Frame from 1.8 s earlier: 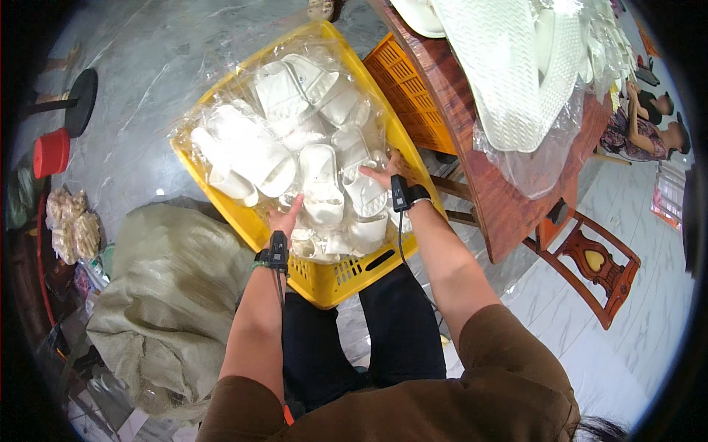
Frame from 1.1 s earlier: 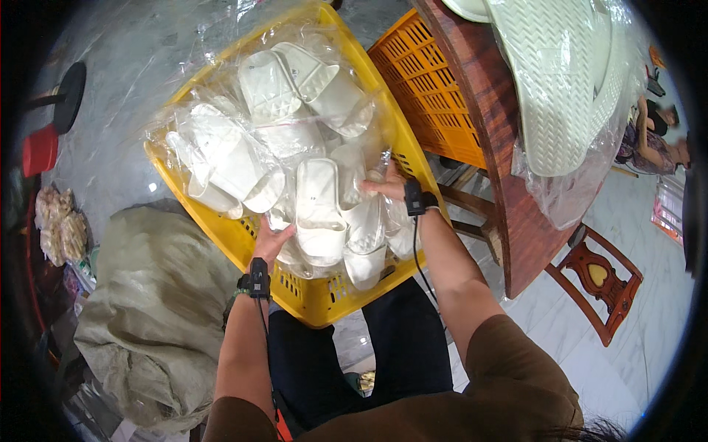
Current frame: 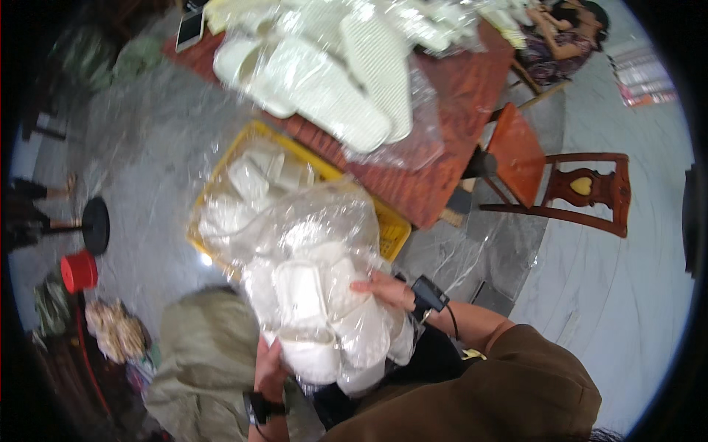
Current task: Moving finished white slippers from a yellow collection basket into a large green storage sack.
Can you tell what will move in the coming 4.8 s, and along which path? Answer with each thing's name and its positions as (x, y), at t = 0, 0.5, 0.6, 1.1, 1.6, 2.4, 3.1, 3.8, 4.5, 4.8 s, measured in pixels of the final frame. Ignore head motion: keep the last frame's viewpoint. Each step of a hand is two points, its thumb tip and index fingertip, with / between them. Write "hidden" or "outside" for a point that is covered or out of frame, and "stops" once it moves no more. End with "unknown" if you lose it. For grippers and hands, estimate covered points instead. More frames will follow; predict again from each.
bundle of bagged white slippers: (321, 304) (219, 286) (188, 218) outside outside outside (400, 12) stops
left hand: (283, 340)/(279, 321) (154, 438)/(114, 361) unknown
right hand: (353, 286)/(347, 267) (376, 336)/(336, 223) (523, 259)/(374, 110) unknown

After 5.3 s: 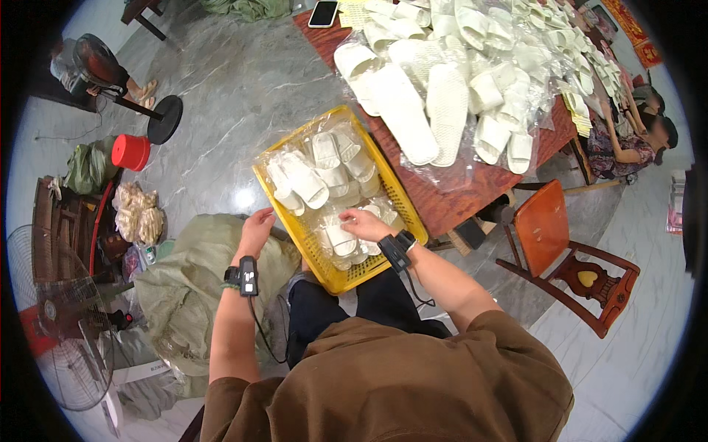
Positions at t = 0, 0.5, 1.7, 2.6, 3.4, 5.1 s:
bundle of bagged white slippers: (319, 168) (314, 168) (323, 193) (318, 217) (287, 185) (500, 78)
left hand: (273, 216)/(271, 209) (296, 187)/(272, 182) (311, 196)/(280, 179) (304, 217)/(297, 211) (274, 183)/(286, 140) (476, 66)/(492, 49)
right hand: (343, 227)/(342, 218) (338, 173)/(359, 142) (351, 178)/(372, 160) (331, 204)/(331, 198) (296, 153)/(307, 120) (555, 112)/(559, 117)

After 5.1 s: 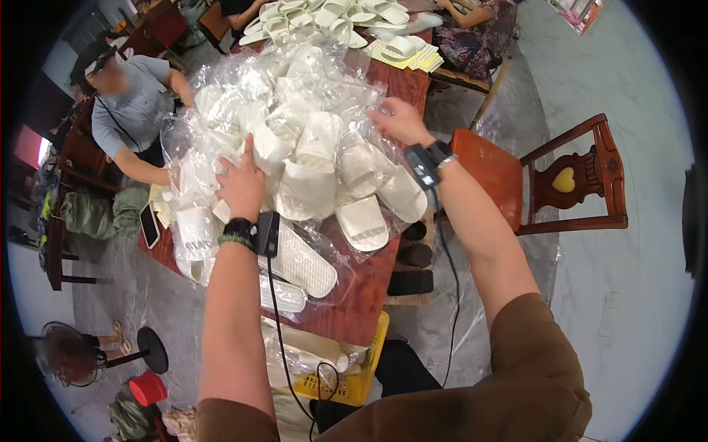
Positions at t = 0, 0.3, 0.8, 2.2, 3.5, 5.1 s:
bundle of bagged white slippers: (282, 155) (289, 157) (282, 150) (250, 184) (250, 184) hidden
large green woven sack: (290, 418) (290, 418) (290, 418) (290, 418) (290, 418) outside
left hand: (256, 171)/(249, 137) (250, 161)/(244, 131) (247, 170)/(241, 140) (310, 439)/(299, 429) outside outside
right hand: (365, 114)/(383, 101) (392, 194)/(415, 172) (343, 200)/(364, 198) (382, 404)/(379, 395) (424, 417)/(419, 408) (380, 438)/(371, 430)

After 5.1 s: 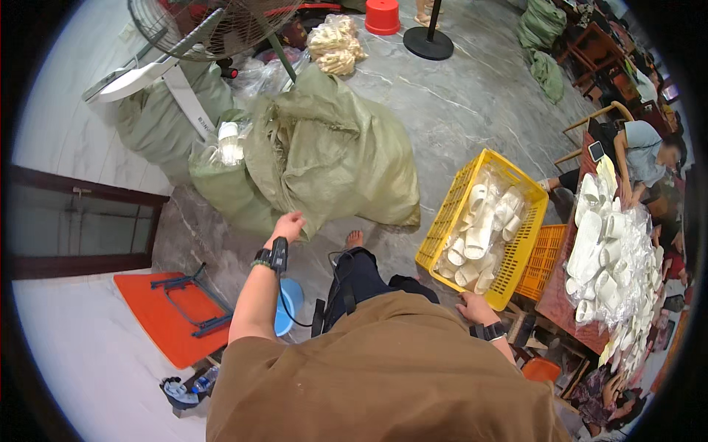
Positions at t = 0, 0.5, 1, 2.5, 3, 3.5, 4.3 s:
large green woven sack: (332, 155) (325, 143) (323, 147) (367, 150) (398, 152) (439, 147) (412, 142)
left hand: (305, 221)/(301, 214) (301, 182)/(289, 172) (384, 187)/(384, 180) (283, 138)/(295, 138) (365, 153)/(380, 149) (341, 109)/(348, 116) (328, 132)/(334, 140)
right hand: (458, 306)/(461, 297) (414, 286)/(419, 281) (391, 176)/(385, 181) (507, 193)/(494, 183) (485, 197)/(503, 203) (393, 219)/(396, 225) (419, 95)/(418, 97)

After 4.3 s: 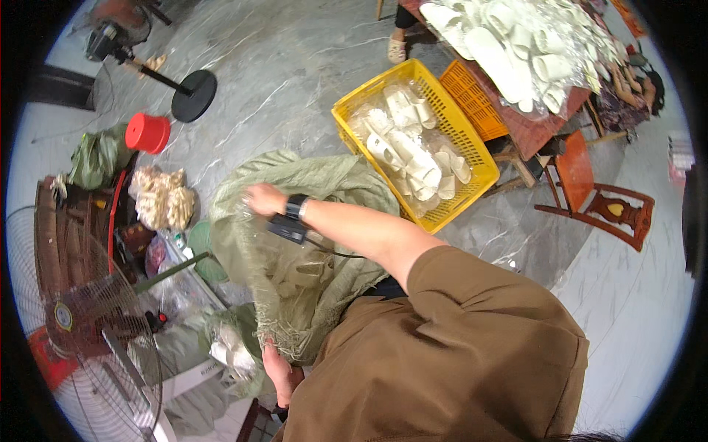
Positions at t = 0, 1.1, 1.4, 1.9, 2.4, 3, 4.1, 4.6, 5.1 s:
large green woven sack: (299, 245) (271, 237) (289, 233) (313, 207) (318, 205) (312, 214) (267, 222) (252, 219) (257, 223)
empty clear plastic bag: hidden (354, 188) (432, 216) (426, 182) (497, 154) (572, 159) (333, 74) (275, 97) (271, 149)
left hand: (267, 338)/(275, 328) (260, 313)/(265, 301) (234, 299)/(246, 293) (317, 297)/(303, 292) (352, 196)/(328, 179) (275, 229)/(268, 222) (190, 272)/(175, 261) (173, 273)/(173, 270) (261, 210)/(239, 187)
right hand: (246, 200)/(248, 198) (358, 227)/(344, 193) (432, 224)/(419, 196) (438, 169)/(436, 165) (514, 167)/(508, 165) (565, 177)/(564, 178) (303, 92)/(306, 85) (255, 100)/(260, 86) (243, 153)/(246, 118)

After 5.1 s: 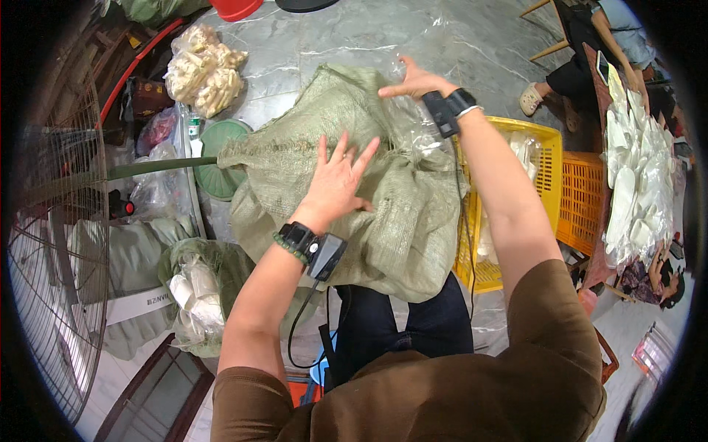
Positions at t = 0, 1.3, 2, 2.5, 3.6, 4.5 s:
large green woven sack: (348, 193) (402, 214) (399, 210) (419, 208) (378, 220) (389, 214)
empty clear plastic bag: (415, 116) (390, 244) (400, 252) (419, 259) (397, 249) hidden
bundle of bagged white slippers: (511, 214) (511, 214) (508, 201) (476, 186) (602, 231) (378, 205)
left hand: (372, 186)/(371, 140) (397, 253)/(408, 232) (406, 283)/(406, 269) (418, 276)/(424, 266) (414, 308)/(412, 304) (310, 279)/(320, 268)
right hand: (382, 93)/(406, 57) (388, 275)/(389, 272) (490, 210)/(521, 186) (486, 207)/(485, 200) (587, 283)/(585, 262) (384, 250)/(395, 225)

